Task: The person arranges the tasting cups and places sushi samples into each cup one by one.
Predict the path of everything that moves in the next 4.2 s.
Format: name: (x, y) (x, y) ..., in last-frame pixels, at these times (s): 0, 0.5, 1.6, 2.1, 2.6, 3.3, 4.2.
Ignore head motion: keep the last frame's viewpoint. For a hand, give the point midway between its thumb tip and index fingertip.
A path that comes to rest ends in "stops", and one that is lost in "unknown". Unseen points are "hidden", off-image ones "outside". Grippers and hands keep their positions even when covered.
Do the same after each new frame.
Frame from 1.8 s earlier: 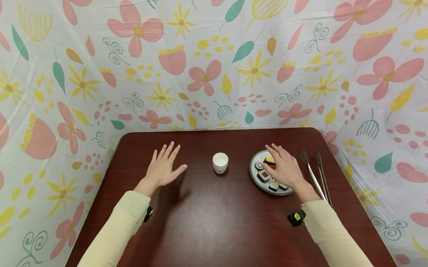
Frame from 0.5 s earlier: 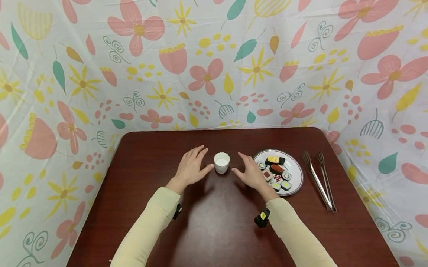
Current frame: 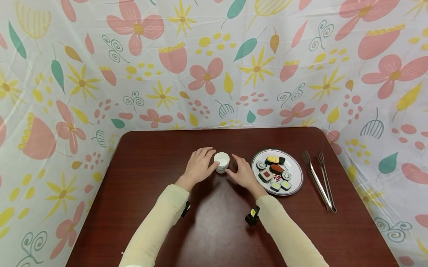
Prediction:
white paper cup: (221, 160) (222, 160) (222, 160) (223, 166) (223, 170) (224, 174) (222, 166)
stack of white paper cups: (221, 163) (222, 162) (222, 162) (223, 168) (224, 172) (225, 177) (224, 178)
left hand: (224, 157) (225, 159) (228, 166) (229, 172) (229, 178) (229, 180) (227, 172)
right hand: (236, 162) (232, 164) (230, 166) (230, 172) (231, 175) (231, 180) (230, 180)

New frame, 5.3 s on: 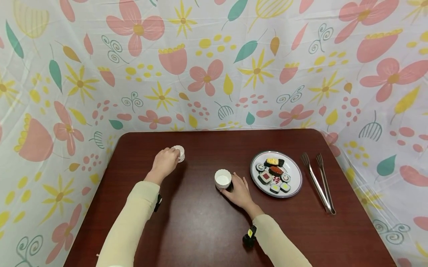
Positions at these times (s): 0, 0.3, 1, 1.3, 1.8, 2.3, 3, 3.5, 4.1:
white paper cup: (178, 154) (171, 155) (163, 159) stops
left hand: (184, 158) (177, 159) (171, 164) (172, 164) (177, 159) (191, 156) (215, 164) (229, 179) (229, 185)

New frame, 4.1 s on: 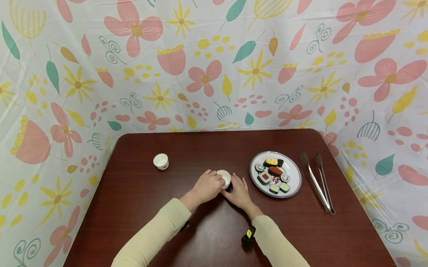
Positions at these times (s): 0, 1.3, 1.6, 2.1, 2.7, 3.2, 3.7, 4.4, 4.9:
white paper cup: (223, 178) (223, 170) (216, 162) (203, 157) (191, 156) (185, 159) stops
left hand: (228, 186) (227, 177) (221, 170) (210, 163) (198, 162) (193, 164) (193, 165) (197, 161) (205, 160)

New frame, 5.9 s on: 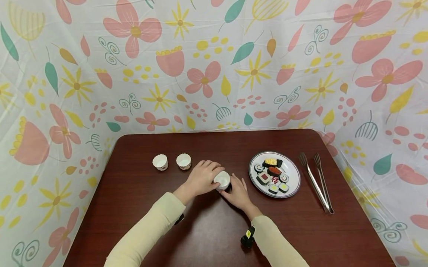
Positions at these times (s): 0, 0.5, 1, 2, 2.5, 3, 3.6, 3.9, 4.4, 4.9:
white paper cup: (222, 179) (223, 179) (223, 179) (224, 176) (224, 167) (215, 158) (210, 156) (208, 157) stops
left hand: (228, 176) (230, 187) (227, 186) (228, 183) (229, 173) (220, 164) (217, 161) (216, 162) stops

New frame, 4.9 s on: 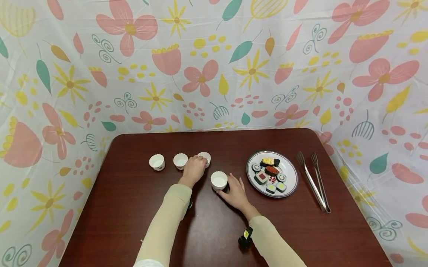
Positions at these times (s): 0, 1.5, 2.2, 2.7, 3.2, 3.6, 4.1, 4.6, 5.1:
white paper cup: (219, 179) (219, 179) (221, 180) (220, 180) (222, 178) (226, 173) (225, 164) (226, 160) (226, 159)
stack of white paper cups: (219, 181) (221, 181) (221, 182) (221, 182) (223, 186) (227, 188) (230, 190) stops
left hand: (212, 165) (226, 180) (226, 188) (225, 188) (226, 185) (230, 179) (231, 169) (233, 164) (234, 164)
right hand: (227, 184) (227, 183) (227, 184) (227, 185) (229, 188) (234, 188) (238, 192) stops

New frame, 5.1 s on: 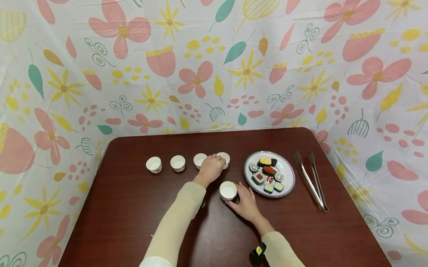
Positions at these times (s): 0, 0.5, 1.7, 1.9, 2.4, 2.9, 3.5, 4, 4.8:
left hand: (231, 164) (231, 164) (232, 164) (232, 164) (234, 171) (238, 186) (234, 197) stops

